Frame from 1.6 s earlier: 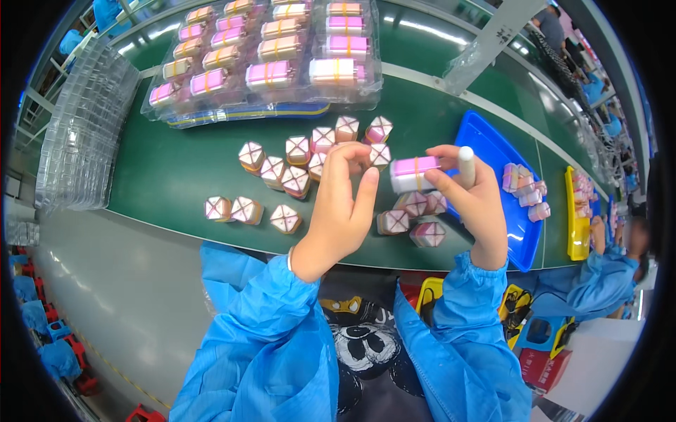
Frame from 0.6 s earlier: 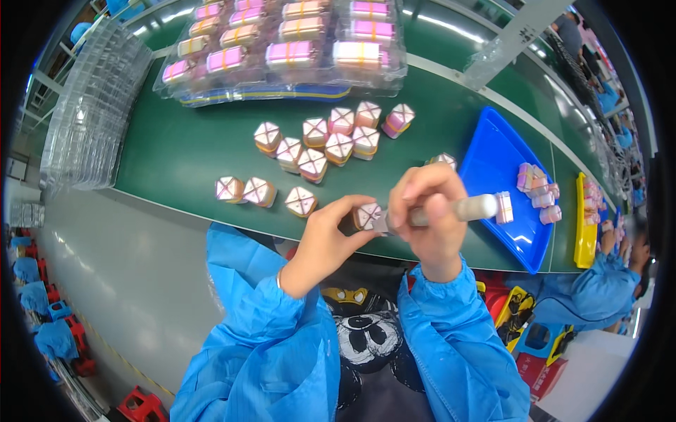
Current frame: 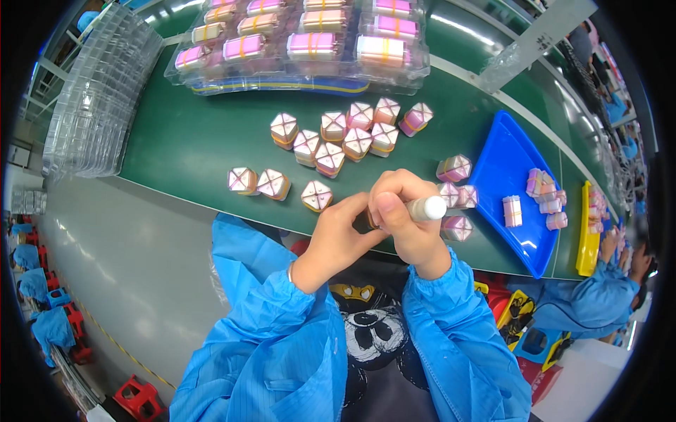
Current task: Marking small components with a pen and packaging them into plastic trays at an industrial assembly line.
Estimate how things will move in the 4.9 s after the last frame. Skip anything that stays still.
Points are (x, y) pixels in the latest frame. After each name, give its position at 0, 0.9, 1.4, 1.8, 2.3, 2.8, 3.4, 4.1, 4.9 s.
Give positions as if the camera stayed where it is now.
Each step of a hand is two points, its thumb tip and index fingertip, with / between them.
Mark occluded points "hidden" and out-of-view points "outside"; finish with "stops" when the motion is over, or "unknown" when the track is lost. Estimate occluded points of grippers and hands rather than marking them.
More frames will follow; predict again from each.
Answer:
white-handled pen-like tool: (423, 209) (453, 163) (487, 174) (461, 181) (518, 221) (444, 187) (420, 192) (417, 174) (457, 176)
pink and white banded bundle: (371, 218) (393, 223) (433, 176) (439, 172) (446, 169) stops
pink and white banded bundle: (416, 118) (416, 118) (416, 118) (423, 115) (387, 207) (382, 209) (378, 212) (386, 215) (426, 177)
left hand: (389, 227)/(375, 213) (338, 178)/(392, 185) (392, 176)/(388, 146) (427, 129)/(419, 98) (390, 221)/(390, 189) (383, 224)/(384, 191) (385, 224)/(384, 190) (326, 178)/(372, 174) (389, 146)/(388, 118)
right hand: (373, 199)/(375, 208) (426, 168)/(422, 176) (447, 185)/(445, 164) (452, 188)/(445, 165) (518, 192)/(498, 175) (406, 168)/(391, 164) (375, 174)/(379, 193) (395, 180)/(401, 190) (438, 180)/(439, 151)

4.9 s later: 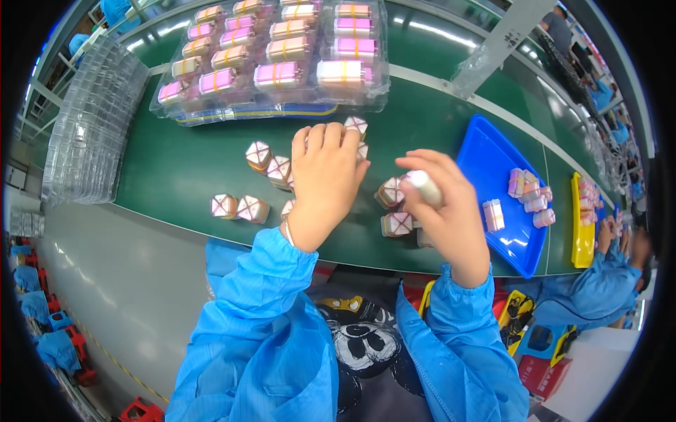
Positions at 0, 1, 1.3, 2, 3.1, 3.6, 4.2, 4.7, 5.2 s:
white-handled pen-like tool: (425, 188) (408, 208) (400, 218) (383, 211) (401, 202) (405, 207) (460, 228) (396, 214) (389, 219)
pink and white banded bundle: (360, 152) (355, 229) (352, 234) (350, 235) (370, 210) stops
pink and white banded bundle: (355, 128) (355, 128) (355, 128) (355, 128) (355, 128) (361, 128) (352, 234) (350, 229) (347, 231)
left hand: (361, 164)/(357, 138) (362, 245)/(354, 215) (358, 247)/(350, 219) (360, 248)/(348, 222) (325, 177)/(314, 147) (361, 146)/(353, 115) (361, 246)/(351, 217) (360, 240)/(349, 218) (361, 240)/(346, 220)
right hand: (406, 194)/(404, 165) (371, 200)/(355, 191) (354, 213)/(342, 206) (339, 204)/(351, 225) (382, 220)/(373, 195) (392, 217)/(384, 188) (465, 202)/(433, 181) (354, 205)/(340, 196) (341, 210)/(344, 224)

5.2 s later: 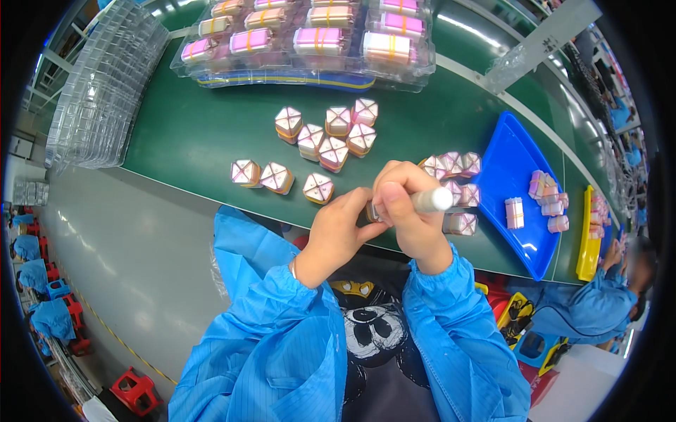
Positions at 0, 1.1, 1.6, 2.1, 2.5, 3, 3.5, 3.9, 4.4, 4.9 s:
white-handled pen-like tool: (428, 202) (412, 182) (410, 158) (462, 153) (458, 207) (429, 205) (426, 208) (502, 190) (429, 188) (395, 181)
pink and white banded bundle: (373, 211) (380, 219) (397, 162) (408, 148) stops
pink and white banded bundle: (360, 139) (360, 139) (360, 139) (364, 155) (378, 214) (372, 217) (374, 218) (366, 213) (378, 208) (405, 162)
left hand: (385, 222)/(373, 200) (345, 209)/(362, 174) (357, 150)/(343, 116) (368, 177)/(363, 140) (387, 231)/(373, 203) (391, 223)/(373, 203) (384, 230)/(376, 204) (361, 215)/(375, 195) (356, 226)/(337, 180) (358, 138)/(341, 97)
right hand: (380, 186)/(379, 202) (386, 192)/(395, 197) (404, 165)/(398, 146) (440, 152)/(436, 132) (449, 194)/(417, 174) (384, 191)/(371, 192) (377, 188)/(387, 212) (486, 164)/(466, 176) (395, 206)/(397, 197) (405, 190)/(386, 166)

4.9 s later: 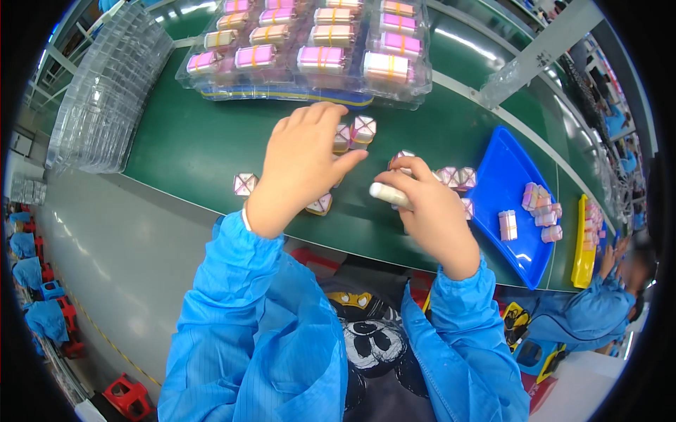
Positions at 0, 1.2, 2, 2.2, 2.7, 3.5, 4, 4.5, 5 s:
white-handled pen-like tool: (392, 195) (424, 219) (414, 214) (430, 205) (406, 203) (393, 213) (491, 218) (420, 219) (401, 226)
pink and white banded bundle: (362, 131) (373, 225) (370, 227) (374, 222) (373, 234) (408, 189) (415, 186) stops
pink and white banded bundle: (332, 169) (332, 169) (332, 169) (332, 169) (332, 169) (331, 166) (367, 220) (364, 232) (358, 233)
left hand: (356, 154)/(341, 114) (378, 240)/(372, 212) (378, 240)/(368, 216) (380, 240)/(371, 211) (338, 227)/(359, 193) (336, 178)/(331, 147) (371, 233)/(366, 203) (376, 243)/(362, 220) (372, 245)/(364, 220)
right hand: (401, 204)/(383, 181) (392, 213)/(369, 192) (367, 201)/(376, 222) (406, 191)/(402, 213) (382, 212)/(389, 214) (407, 219)/(393, 196) (463, 195)/(447, 178) (382, 207)/(364, 194) (354, 210)/(365, 229)

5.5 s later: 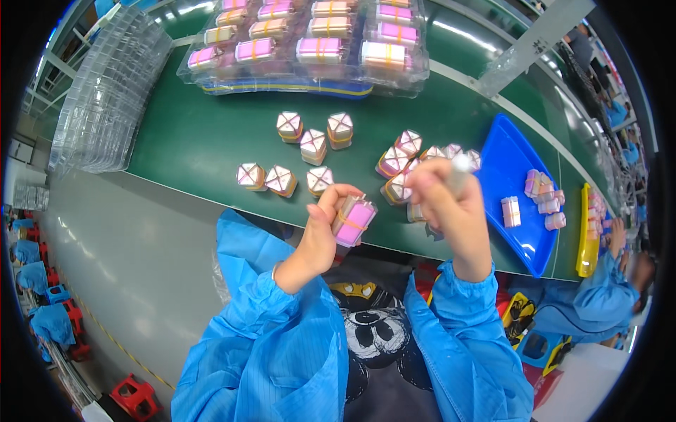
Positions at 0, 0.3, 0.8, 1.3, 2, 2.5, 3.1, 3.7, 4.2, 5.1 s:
white-handled pen-like tool: (456, 176) (403, 186) (378, 191) (504, 211) (410, 216) (438, 205) (419, 202) (384, 225) (395, 222) (457, 227)
pink and white banded bundle: (354, 220) (365, 219) (387, 168) (402, 178) stops
pink and white banded bundle: (339, 130) (339, 130) (339, 130) (348, 211) (364, 220) (368, 218) (366, 227) (394, 194) (386, 204) (387, 201)
pink and white banded bundle: (313, 147) (313, 147) (313, 147) (313, 147) (313, 147) (313, 147) (313, 147) (318, 141) (320, 146) (340, 213)
left hand: (316, 207)/(359, 194) (328, 209)/(352, 185) (346, 144)/(336, 114) (353, 221)/(349, 185) (373, 233)/(368, 207) (376, 233)/(370, 206) (338, 226)/(348, 183) (324, 146)/(316, 126) (331, 137)/(316, 129) (343, 219)/(333, 197)
right hand: (422, 175)/(417, 187) (372, 202)/(380, 204) (391, 200)/(372, 175) (478, 187)/(469, 175) (365, 206)/(360, 209) (417, 193)/(408, 209) (382, 223)/(381, 213) (398, 230)/(379, 202) (384, 229)/(377, 195) (425, 204)/(414, 192)

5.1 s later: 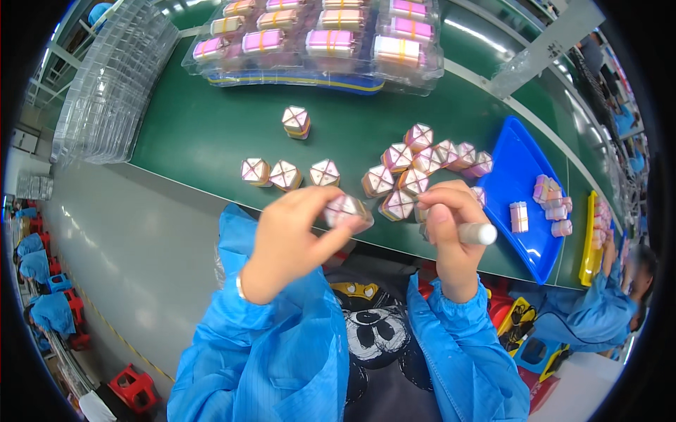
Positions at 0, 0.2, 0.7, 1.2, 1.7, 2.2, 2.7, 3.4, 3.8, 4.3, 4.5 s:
white-handled pen-like tool: (467, 233) (468, 226) (406, 207) (399, 201) (478, 197) (447, 226) (427, 225) (427, 258) (393, 235) (405, 210) (485, 217)
pink and white banded bundle: (397, 206) (397, 206) (397, 206) (397, 206) (397, 206) (397, 206) (397, 206) (397, 206) (394, 186) (405, 158) (405, 158)
pink and white banded bundle: (346, 213) (364, 219) (357, 217) (355, 219) (360, 213) (367, 233) (376, 229) (413, 229) (396, 212) (394, 180) (395, 185)
pink and white banded bundle: (296, 121) (296, 121) (296, 121) (296, 121) (296, 121) (296, 121) (296, 121) (296, 121) (298, 120) (306, 148) (372, 226)
left hand: (350, 219)/(341, 196) (369, 229)/(360, 202) (369, 227)/(357, 203) (371, 226)/(356, 205) (374, 228)/(360, 199) (388, 255)/(371, 213) (379, 278)/(356, 199) (304, 124)/(293, 98) (307, 124)/(300, 105) (323, 155)/(306, 124) (384, 243)/(378, 206)
right hand: (435, 208)/(425, 195) (471, 206)/(447, 176) (358, 194)/(345, 180) (346, 191)/(352, 204) (441, 181)/(428, 197) (405, 225)/(401, 217) (385, 242)/(387, 212) (426, 253)/(408, 240) (408, 230)/(393, 215) (405, 210)/(405, 171) (466, 191)/(456, 175)

